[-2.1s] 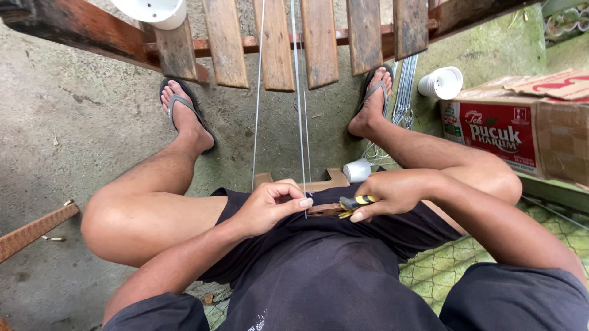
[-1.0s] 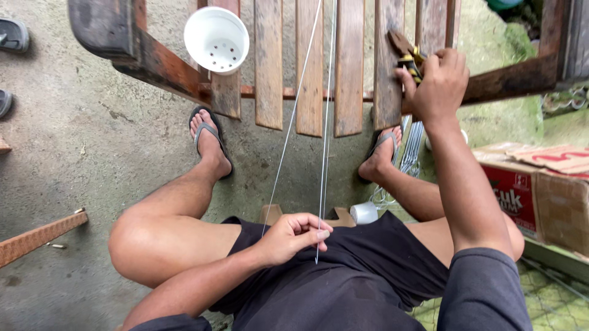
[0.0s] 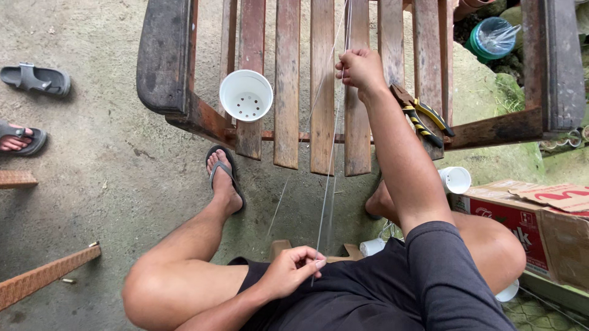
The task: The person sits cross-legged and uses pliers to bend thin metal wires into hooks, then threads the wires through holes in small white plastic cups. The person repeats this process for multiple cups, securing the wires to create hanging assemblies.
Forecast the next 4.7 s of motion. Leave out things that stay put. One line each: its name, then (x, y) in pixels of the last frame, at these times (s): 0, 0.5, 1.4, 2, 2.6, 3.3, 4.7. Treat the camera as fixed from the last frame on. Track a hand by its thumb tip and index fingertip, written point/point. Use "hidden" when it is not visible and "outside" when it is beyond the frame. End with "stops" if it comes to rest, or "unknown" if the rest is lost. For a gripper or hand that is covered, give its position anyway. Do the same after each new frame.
three-strand metal wire hanger: (343, 74) (390, 85) (526, 253) outside outside outside outside
left hand: (321, 262)/(323, 262) (286, 267)/(284, 263) unknown
right hand: (336, 48)/(337, 50) (396, 57)/(391, 62) (461, 303)/(449, 289) outside (495, 317)/(503, 318) (519, 320)/(516, 319) outside

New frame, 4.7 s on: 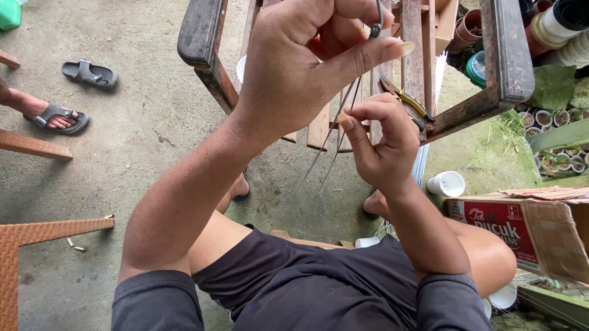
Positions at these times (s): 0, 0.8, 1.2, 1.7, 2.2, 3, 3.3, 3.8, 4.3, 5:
three-strand metal wire hanger: (353, 92) (362, 91) (362, 92) (349, 88) (352, 93) (338, 97) (339, 94) (358, 109) (355, 102) (352, 123)
left hand: (384, 50)/(371, 30) (392, 41)/(401, 33) (385, 42)/(398, 33) (365, 48)/(377, 43) (375, 53)/(381, 51) (361, 53)/(367, 58) (363, 54)/(366, 46) (387, 75)/(395, 54) (385, 72)/(389, 61) (391, 91)/(380, 71)
right hand: (343, 117)/(355, 112) (363, 125)/(361, 118) (348, 143)/(349, 135) (350, 137)/(354, 129) (349, 136)/(352, 128) (338, 151)/(344, 144) (338, 147)/(342, 139) (347, 143)/(355, 138) (356, 147)/(365, 143) (337, 165)/(345, 153)

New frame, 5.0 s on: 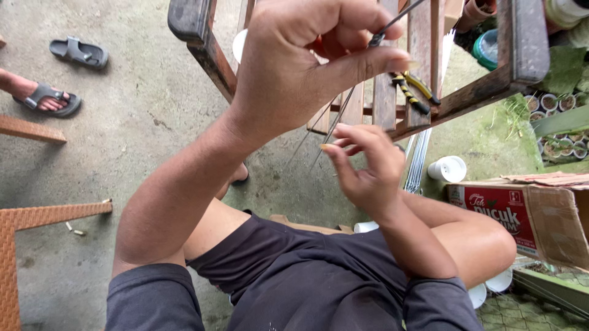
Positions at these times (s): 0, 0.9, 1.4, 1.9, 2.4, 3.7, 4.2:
three-strand metal wire hanger: (347, 97) (344, 64) (349, 57) (395, 82) (380, 68) (353, 120) (362, 81)
left hand: (387, 63)/(375, 41) (361, 5)/outside unknown
right hand: (332, 145)/(340, 132) (337, 136)/(336, 131) (348, 168)/(344, 162) (398, 92)/(391, 87) (376, 39)/(373, 44) (347, 90)/(347, 90) (368, 142)/(360, 135)

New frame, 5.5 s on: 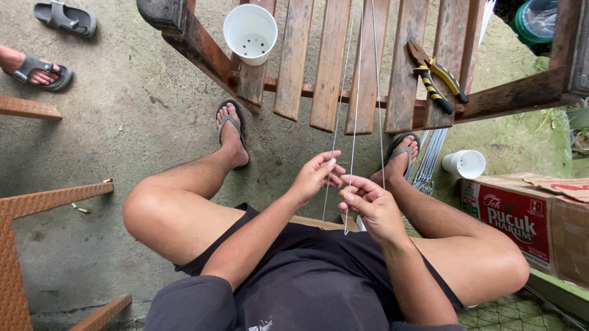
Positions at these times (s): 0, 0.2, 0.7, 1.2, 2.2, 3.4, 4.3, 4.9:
three-strand metal wire hanger: (358, 92) (366, 94) (355, 100) (339, 95) (340, 116) (342, 116) (346, 123) (351, 134)
left hand: (335, 158)/(343, 150) (335, 161)/(344, 151) (315, 157)/(321, 146) (312, 155)/(320, 146) (325, 159)/(332, 154) (318, 151)/(334, 156) (320, 166)/(328, 160) (278, 98)/(266, 70)
right hand: (349, 194)/(344, 179) (358, 195)/(353, 179) (347, 191)/(344, 176) (337, 210)/(345, 196) (318, 221)/(329, 211) (331, 228)/(333, 228) (340, 235)/(336, 234) (348, 233)/(345, 223)

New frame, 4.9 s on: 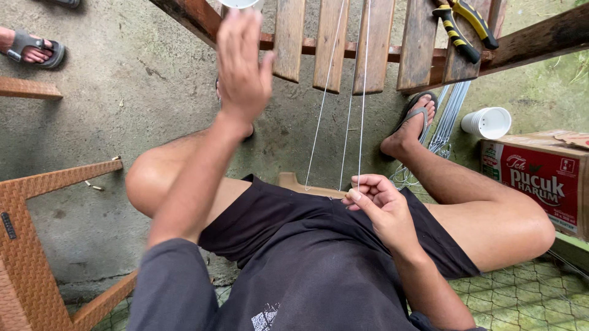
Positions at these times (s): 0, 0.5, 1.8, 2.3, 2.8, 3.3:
three-strand metal wire hanger: (359, 83) (354, 119) (352, 140) stops
small white plastic cup with holes: (239, 4) (278, 60) (335, 190) (335, 189) (328, 199) (338, 184)
left hand: (273, 45)/(257, 8) (253, 55)/(258, 53) (333, 203)/(339, 192) (336, 208)/(342, 196) (336, 208)/(332, 199) (333, 195)/(338, 189)
right hand: (357, 193)/(354, 182) (365, 192)/(361, 189) (343, 196)/(346, 184) (345, 197)/(347, 187) (346, 195)/(345, 191) (352, 200)/(349, 197)

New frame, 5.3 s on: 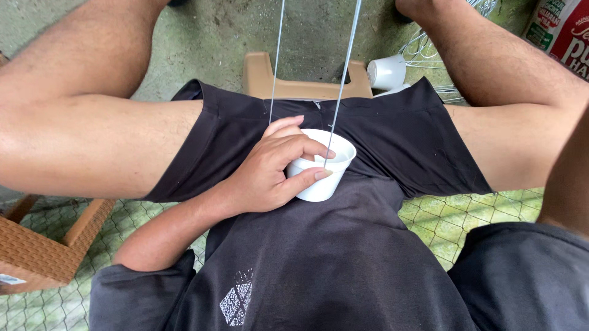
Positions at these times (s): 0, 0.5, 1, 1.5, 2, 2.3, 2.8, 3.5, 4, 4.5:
pliers with yellow and black handles: hidden (404, 146) (384, 161) (381, 163) (376, 160) (375, 161) (373, 161) (370, 163) stops
left hand: (323, 177)/(326, 158) (315, 168)/(328, 155) (313, 160)/(331, 144) (329, 168)/(340, 156) (323, 167)/(337, 159) (321, 168)/(337, 160) stops

